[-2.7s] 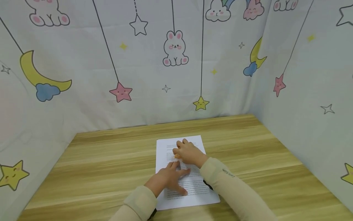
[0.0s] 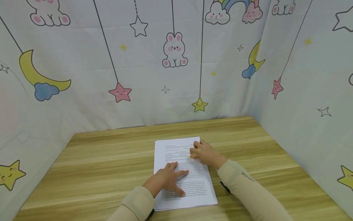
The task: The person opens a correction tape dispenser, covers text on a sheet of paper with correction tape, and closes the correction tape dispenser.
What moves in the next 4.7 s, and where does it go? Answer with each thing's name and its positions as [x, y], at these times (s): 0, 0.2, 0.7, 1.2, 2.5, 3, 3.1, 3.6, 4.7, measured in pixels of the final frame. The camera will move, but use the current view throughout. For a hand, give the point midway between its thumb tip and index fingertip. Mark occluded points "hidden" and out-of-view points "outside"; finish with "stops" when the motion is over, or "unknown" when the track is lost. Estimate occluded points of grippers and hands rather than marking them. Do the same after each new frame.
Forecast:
orange correction tape dispenser: [194, 156] [194, 156] [197, 149] [200, 154] [191, 157] [192, 156] [192, 156] [191, 157] [197, 156]
right hand: [189, 154] [190, 154] [194, 148] [196, 152] [187, 154] [187, 154] [187, 154] [187, 154] [193, 155]

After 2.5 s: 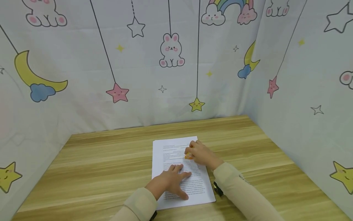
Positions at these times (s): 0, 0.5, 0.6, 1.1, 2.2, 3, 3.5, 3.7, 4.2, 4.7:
orange correction tape dispenser: [189, 156] [189, 156] [189, 156] [189, 156] [195, 156] [197, 153] [186, 157] [182, 157] [181, 154] [170, 152]
stack of printed white paper: [181, 171] [181, 171] [181, 171] [181, 171] [181, 171] [181, 171] [181, 171] [181, 171] [178, 166] [177, 162]
right hand: [185, 153] [185, 153] [185, 153] [185, 154] [191, 154] [194, 150] [183, 154] [179, 154] [178, 152] [168, 149]

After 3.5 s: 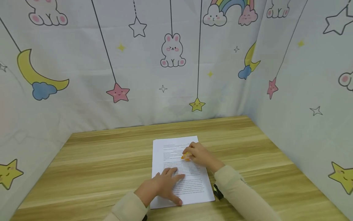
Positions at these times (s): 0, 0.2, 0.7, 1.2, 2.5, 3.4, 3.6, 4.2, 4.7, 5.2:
orange correction tape dispenser: [186, 157] [183, 156] [182, 153] [171, 151] [167, 154] [172, 153] [174, 153] [178, 152] [180, 152] [182, 152]
stack of printed white paper: [181, 171] [181, 170] [178, 165] [177, 161] stops
left hand: [181, 187] [181, 191] [181, 183] [181, 179] [172, 181] [172, 181] unknown
right hand: [183, 154] [179, 154] [178, 151] [168, 149] [163, 152] [169, 151] [171, 151] [174, 151] [177, 151] [178, 150]

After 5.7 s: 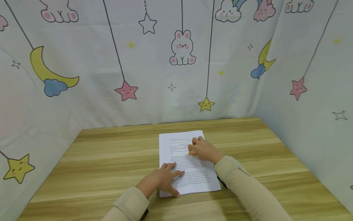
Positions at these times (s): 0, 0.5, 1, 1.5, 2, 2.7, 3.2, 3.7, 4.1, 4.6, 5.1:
orange correction tape dispenser: [192, 152] [199, 147] [201, 150] [198, 152] [197, 152] [197, 153] [195, 153] [198, 154] [201, 153] [206, 152] [212, 149]
right hand: [189, 151] [195, 146] [197, 148] [194, 149] [194, 150] [192, 151] [190, 151] [193, 151] [197, 151] [202, 150] [208, 147]

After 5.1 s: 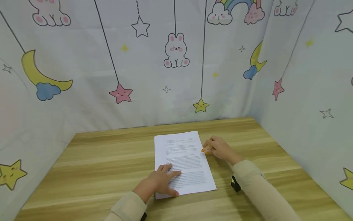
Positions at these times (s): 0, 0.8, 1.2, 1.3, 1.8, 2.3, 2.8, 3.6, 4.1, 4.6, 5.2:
orange correction tape dispenser: [207, 149] [191, 154] [179, 157] [176, 158] [170, 161] [170, 161] [172, 162] [177, 161] [184, 153] [194, 156] [192, 159]
right hand: [203, 148] [187, 152] [175, 155] [173, 156] [166, 159] [166, 160] [169, 159] [174, 157] [181, 151] [190, 153] [188, 157]

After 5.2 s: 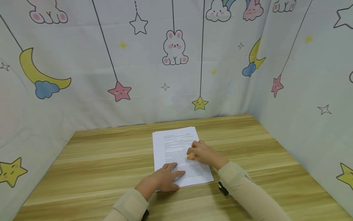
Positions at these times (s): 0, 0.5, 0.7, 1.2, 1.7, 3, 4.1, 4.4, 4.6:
orange correction tape dispenser: [191, 157] [191, 157] [191, 157] [190, 157] [193, 157] [203, 156] [202, 155] [196, 156] [193, 156]
right hand: [187, 154] [187, 155] [186, 155] [187, 155] [190, 154] [200, 153] [198, 153] [193, 153] [190, 154]

